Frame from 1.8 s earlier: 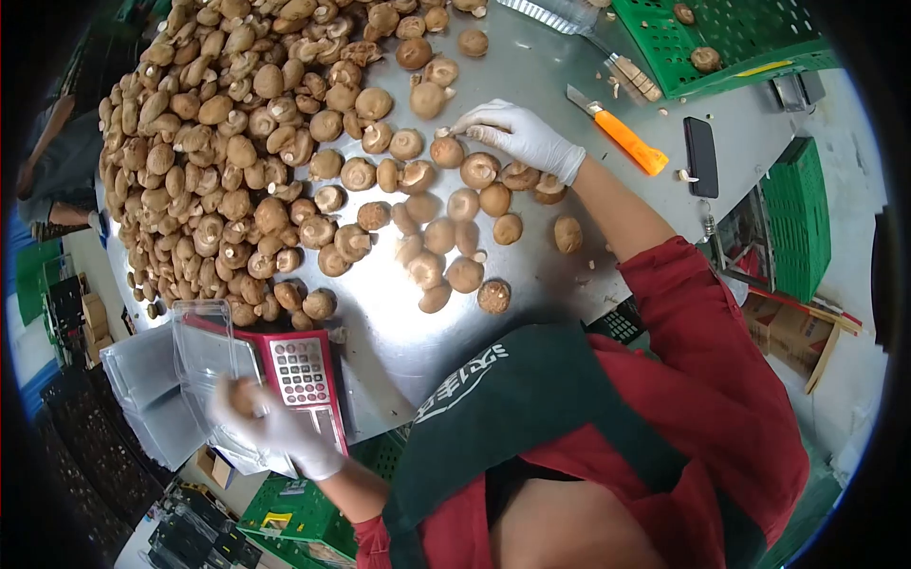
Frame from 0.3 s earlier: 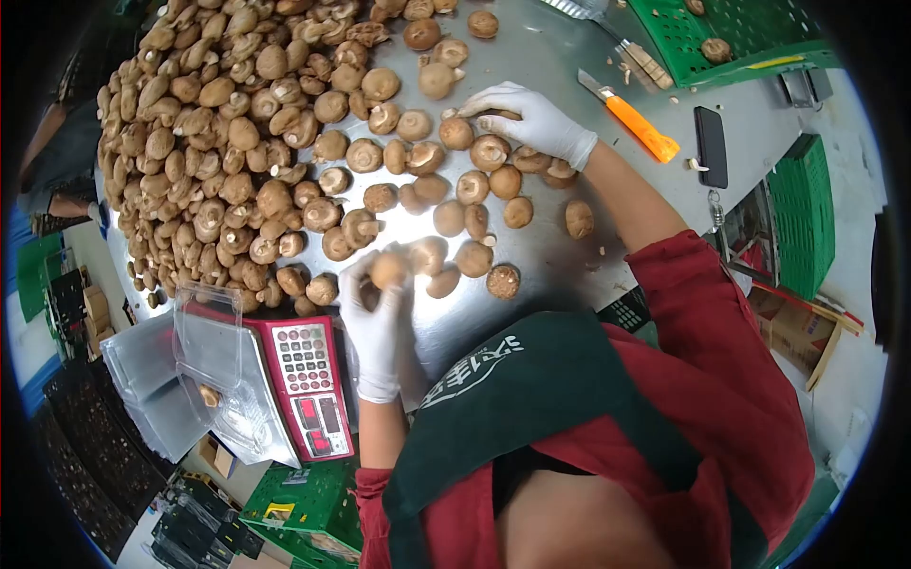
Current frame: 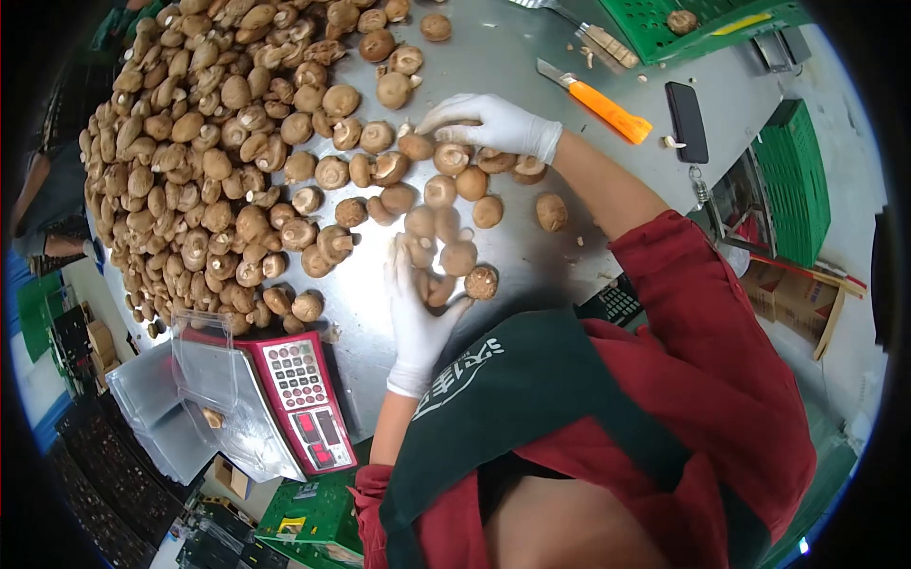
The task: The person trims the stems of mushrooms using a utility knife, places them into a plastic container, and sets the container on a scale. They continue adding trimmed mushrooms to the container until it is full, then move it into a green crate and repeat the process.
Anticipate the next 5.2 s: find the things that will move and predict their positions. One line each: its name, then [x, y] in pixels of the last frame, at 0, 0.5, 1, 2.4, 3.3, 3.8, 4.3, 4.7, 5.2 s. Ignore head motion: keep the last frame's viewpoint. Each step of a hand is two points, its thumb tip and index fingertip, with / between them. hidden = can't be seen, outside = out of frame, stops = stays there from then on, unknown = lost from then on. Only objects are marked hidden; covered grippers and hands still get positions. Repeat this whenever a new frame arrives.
bunch of brown mushrooms: [447, 213] [550, 213] [672, 289] hidden hidden hidden hidden hidden hidden
bunch of brown mushrooms: hidden hidden hidden [392, 156] [406, 146] [402, 139] [453, 172] [456, 175] [449, 182]
left hand: [468, 303]/[404, 243] [549, 274]/[508, 211] [644, 337]/[681, 282] [395, 180]/[349, 155] [344, 151]/[300, 130] [351, 127]/[330, 100] [437, 224]/[388, 180] [397, 126]/[405, 103] [355, 130]/[367, 113]
right hand: [444, 136]/[426, 133] [536, 140]/[512, 165] [683, 255]/[672, 250] [436, 99]/[431, 94] [367, 64]/[353, 36] [361, 62]/[356, 76] [436, 121]/[424, 113] [455, 115]/[439, 102] [459, 104]/[443, 89]

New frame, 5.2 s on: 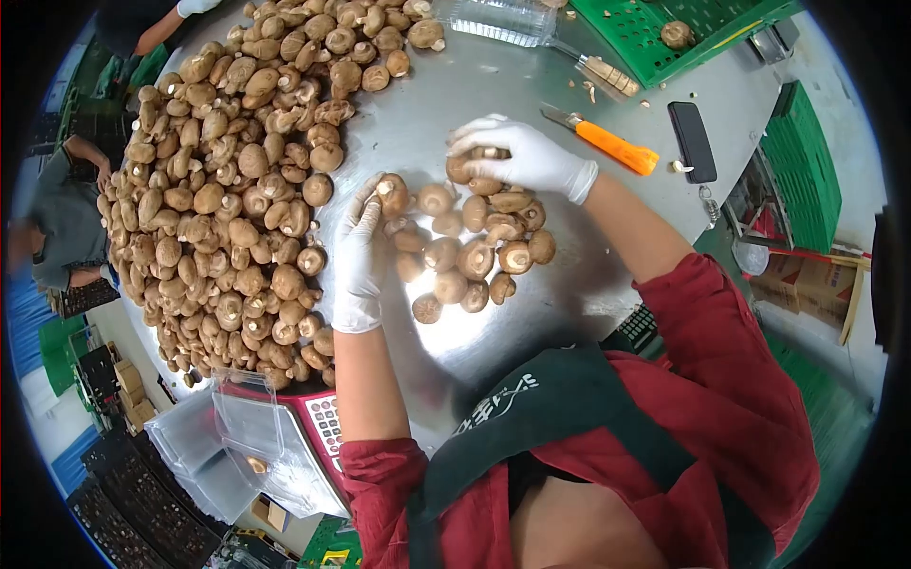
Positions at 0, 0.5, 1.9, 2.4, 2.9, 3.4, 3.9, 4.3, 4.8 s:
bunch of brown mushrooms: [470, 245] [462, 267] [455, 251] [455, 251] [418, 265] [410, 271] stops
brown mushroom: hidden hidden hidden hidden [250, 166] [309, 202] [355, 306] [316, 316] [336, 372]
brown mushroom: hidden hidden hidden hidden hidden hidden [315, 211] [297, 241] [316, 321]
left hand: [374, 199]/[383, 179] [372, 239]/[414, 223] [314, 201]/[307, 187] [316, 265]/[320, 220] [421, 297]/[402, 251] [316, 241]/[276, 211] [375, 315]/[351, 289] [326, 332]/[308, 289] [337, 344]/[314, 305]
right hand: [471, 167]/[453, 151] [427, 229]/[413, 209] [369, 150]/[359, 140] [362, 165]/[347, 153] [261, 177]/[246, 150] [321, 173]/[316, 212] [331, 202]/[320, 182] [310, 228]/[300, 222] [351, 328]/[303, 287]

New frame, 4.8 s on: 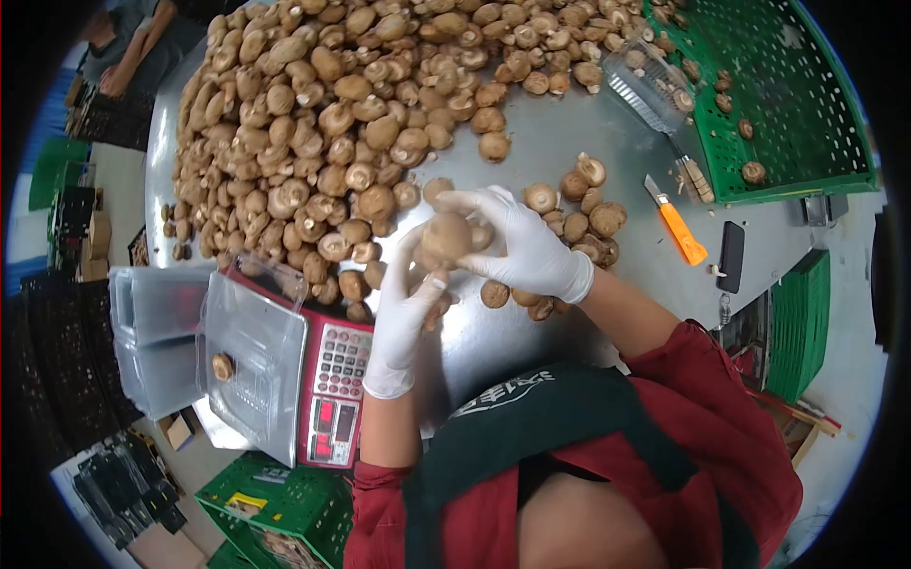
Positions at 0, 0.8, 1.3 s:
brown mushroom: [431, 296] [249, 397] [290, 401]
brown mushroom: [447, 238] [240, 381] [278, 380]
left hand: [445, 270]/[424, 228] [232, 383]/[206, 371] [528, 313]/[505, 225]
right hand: [464, 263]/[445, 203] [616, 214]/[612, 183] [582, 178]/[569, 157]

